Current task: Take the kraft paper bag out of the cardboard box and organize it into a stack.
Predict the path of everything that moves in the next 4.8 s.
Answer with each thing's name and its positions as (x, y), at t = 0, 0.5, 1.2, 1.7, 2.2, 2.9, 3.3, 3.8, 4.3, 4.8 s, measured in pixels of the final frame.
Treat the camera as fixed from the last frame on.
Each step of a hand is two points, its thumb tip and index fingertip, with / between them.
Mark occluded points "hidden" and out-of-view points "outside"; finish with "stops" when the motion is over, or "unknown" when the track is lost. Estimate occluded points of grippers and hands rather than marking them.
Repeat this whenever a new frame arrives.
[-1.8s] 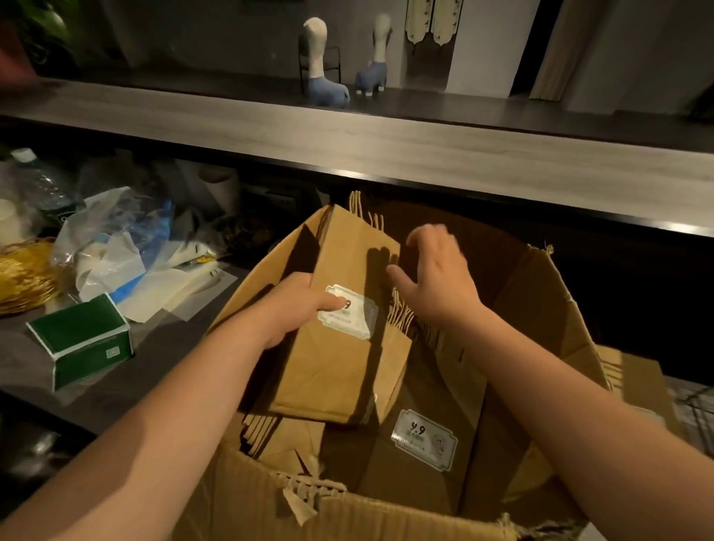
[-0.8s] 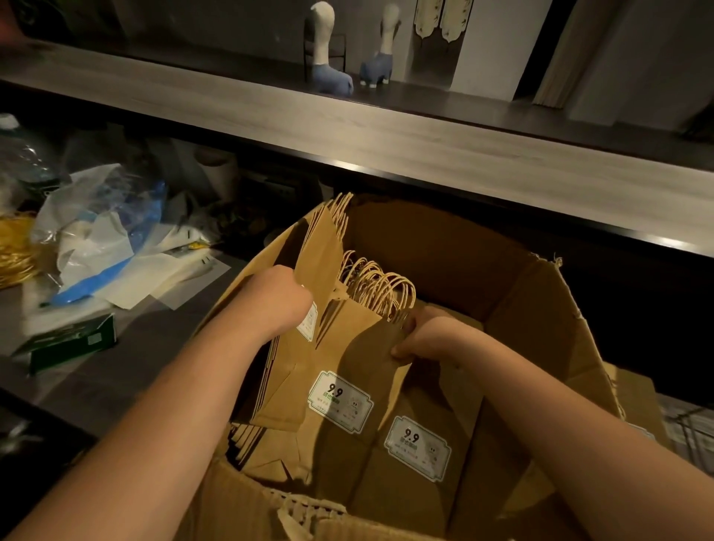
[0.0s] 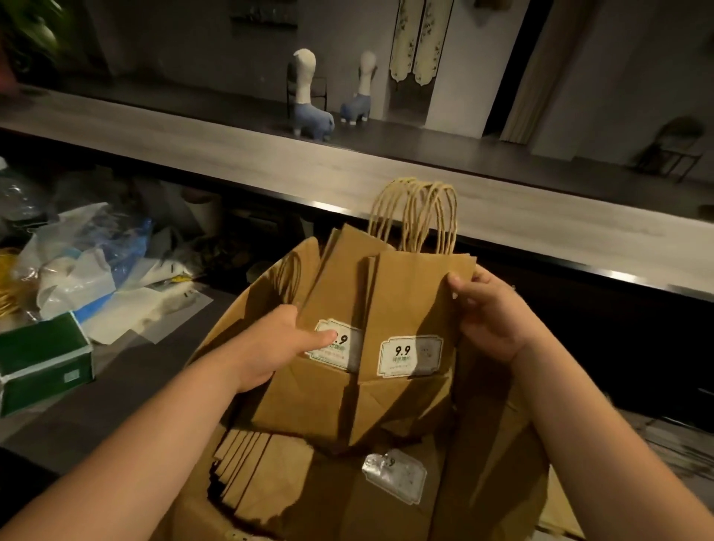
bunch of kraft paper bags: (368, 346) (429, 347) (430, 369) (645, 266) (693, 426) (610, 456) (594, 458) (598, 461) (602, 449) (602, 449)
left hand: (341, 335)/(340, 322) (418, 344)/(394, 327) (392, 389)/(388, 363) (586, 285)/(584, 251) (652, 401)/(605, 360) (568, 421)/(561, 428) (567, 442)/(537, 419) (589, 465)/(552, 422) (622, 341)/(631, 328) (433, 292)/(433, 290)
right hand: (443, 277)/(432, 265) (480, 271)/(477, 264) (452, 353)/(452, 326) (711, 239)/outside outside (626, 423)/(654, 416) (596, 430)/(622, 422) (594, 442)/(619, 419) (611, 341)/(605, 341) (459, 281)/(455, 286)

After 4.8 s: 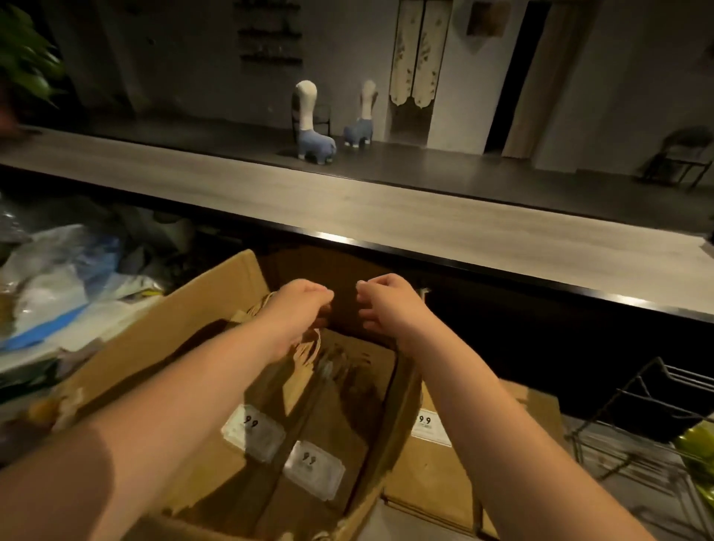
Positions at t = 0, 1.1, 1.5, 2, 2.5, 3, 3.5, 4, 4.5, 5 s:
bunch of kraft paper bags: hidden (243, 431) (249, 424) (251, 359) (251, 329) (264, 317) (243, 307) (246, 308) (246, 308) (241, 316)
left hand: (329, 293)/(333, 292) (230, 383)/(233, 372) (234, 381)/(231, 366) (255, 346)/(262, 335) (247, 326)/(244, 313) (251, 324)/(248, 316) (242, 318)/(241, 306) (243, 319)/(246, 305) (242, 317)/(242, 308) (240, 321)/(238, 310)
right hand: (352, 283)/(354, 288) (295, 381)/(301, 359) (300, 384)/(300, 356) (297, 304)/(327, 255) (277, 312)/(275, 286) (287, 329)/(287, 306) (331, 409)/(332, 376) (337, 406)/(340, 382) (337, 397)/(339, 376) (352, 359)/(348, 346)

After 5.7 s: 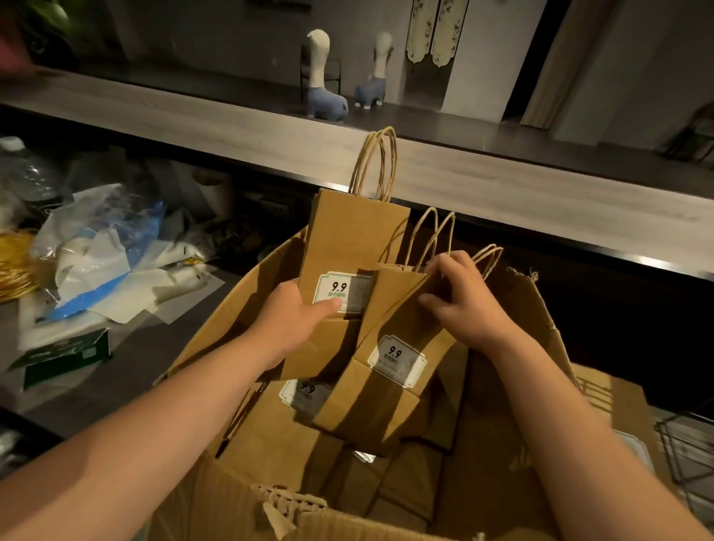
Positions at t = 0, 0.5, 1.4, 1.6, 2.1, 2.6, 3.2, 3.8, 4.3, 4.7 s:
bunch of kraft paper bags: (344, 288) (367, 318) (368, 279) (364, 302) (363, 285) (370, 278) (339, 275) (357, 274) (362, 294) (359, 259)
left hand: (339, 296)/(337, 281) (359, 311)/(362, 305) (339, 277)/(342, 271) (352, 281)/(352, 271) (347, 296)/(349, 285) (347, 290)/(350, 287) (335, 289)/(330, 276) (333, 302)/(332, 273) (335, 310)/(331, 293) (337, 282)/(324, 251)
right hand: (418, 294)/(417, 275) (400, 276)/(402, 252) (431, 252)/(443, 235) (401, 263)/(423, 239) (393, 262)/(409, 244) (394, 282)/(399, 254) (358, 321)/(369, 285) (376, 293)/(376, 267) (352, 312)/(366, 276) (368, 292)/(374, 262)

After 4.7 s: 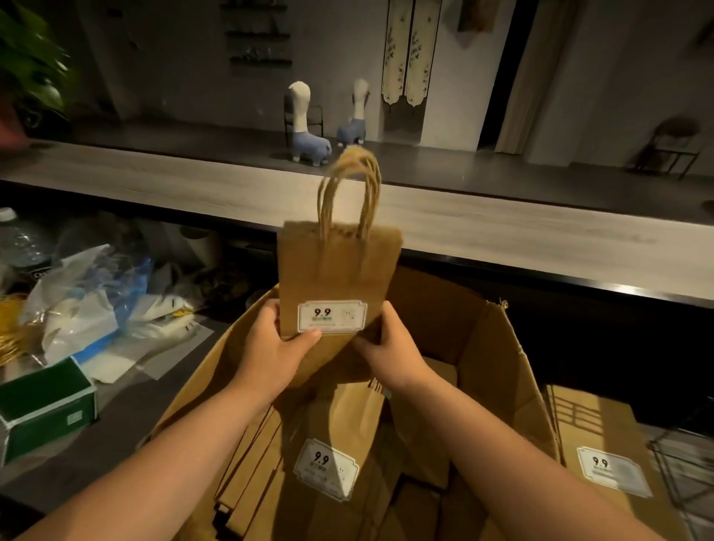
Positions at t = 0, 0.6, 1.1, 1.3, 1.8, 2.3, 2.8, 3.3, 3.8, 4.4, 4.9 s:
bunch of kraft paper bags: (335, 307) (615, 311) (642, 464) (594, 483) (534, 450) (525, 454) (528, 456) (534, 457) (543, 493) (543, 493) hidden
left hand: (318, 328)/(304, 299) (565, 324)/(550, 286) (597, 469)/(551, 408) (556, 489)/(508, 431) (504, 453)/(499, 415) (497, 441)/(484, 416) (513, 450)/(493, 422) (534, 451)/(497, 421) (627, 352)/(623, 334) (374, 342)/(367, 335) (304, 413)/(305, 417)
right hand: (349, 335)/(353, 305) (631, 317)/(629, 285) (653, 487)/(649, 459) (607, 497)/(608, 470) (554, 446)/(558, 437) (607, 456)/(652, 443) (588, 454)/(636, 436) (582, 453)/(617, 430) (627, 329)/(606, 326) (393, 309)/(390, 307) (379, 416)/(388, 395)

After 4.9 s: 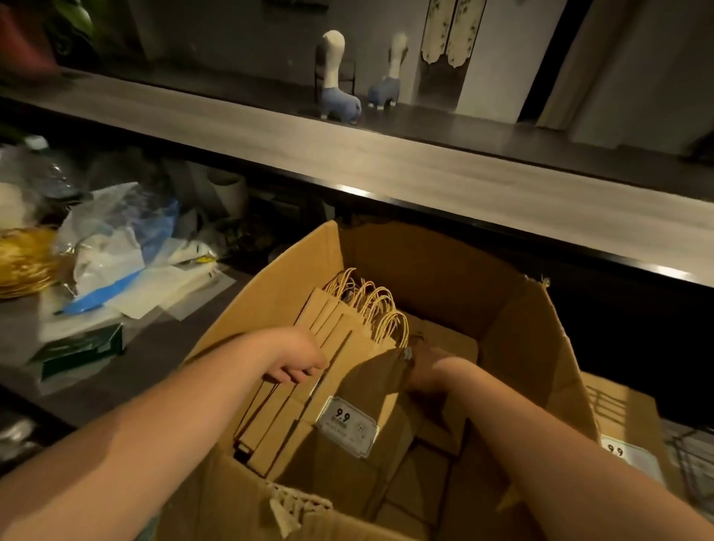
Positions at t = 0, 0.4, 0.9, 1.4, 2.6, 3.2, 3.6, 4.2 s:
bunch of kraft paper bags: (344, 424) (344, 424) (346, 421) (344, 407) (327, 299) (326, 295) (323, 293) (325, 273)
left hand: (323, 368)/(323, 372) (329, 382)/(327, 380) (330, 381)/(329, 376) (333, 374)/(327, 357) (324, 285)/(321, 282) (322, 283)/(318, 279) (319, 279)/(317, 275) (314, 268)/(318, 256)
right hand: (397, 379)/(407, 361) (414, 366)/(417, 374) (403, 368)/(406, 369) (389, 347)/(381, 335) (388, 363)/(397, 362) (386, 351)/(391, 348) (374, 346)/(386, 331) (423, 294)/(426, 286)

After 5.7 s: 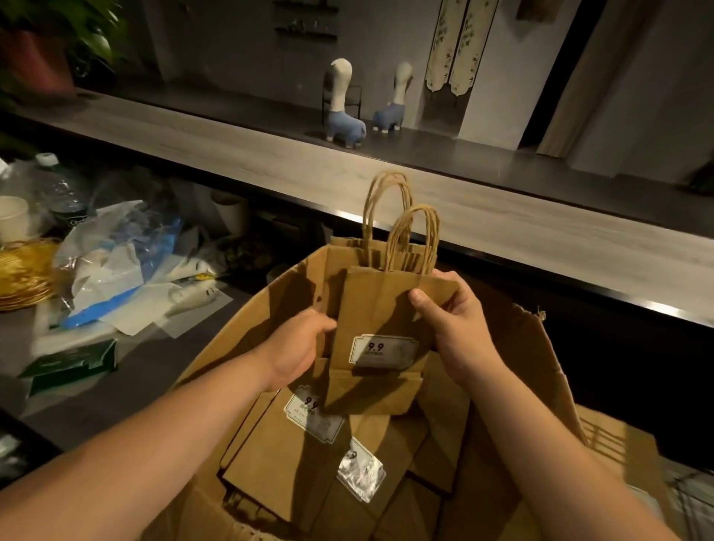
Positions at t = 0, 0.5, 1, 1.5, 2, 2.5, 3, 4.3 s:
bunch of kraft paper bags: (379, 335) (368, 295) (377, 315) (384, 297) (674, 405) outside (621, 504) (589, 496)
left hand: (337, 317)/(358, 310) (336, 312)/(344, 301) (343, 327)/(349, 311) (351, 281)/(364, 273) (572, 348)/(596, 343) (699, 506)/(690, 457) (561, 487)/(527, 431) (612, 429)/(608, 395)
right hand: (406, 291)/(413, 279) (379, 297)/(417, 249) (381, 320)/(383, 303) (406, 277)/(410, 263) (655, 342)/(647, 331) outside (609, 470)/(619, 454) (617, 423)/(611, 398)

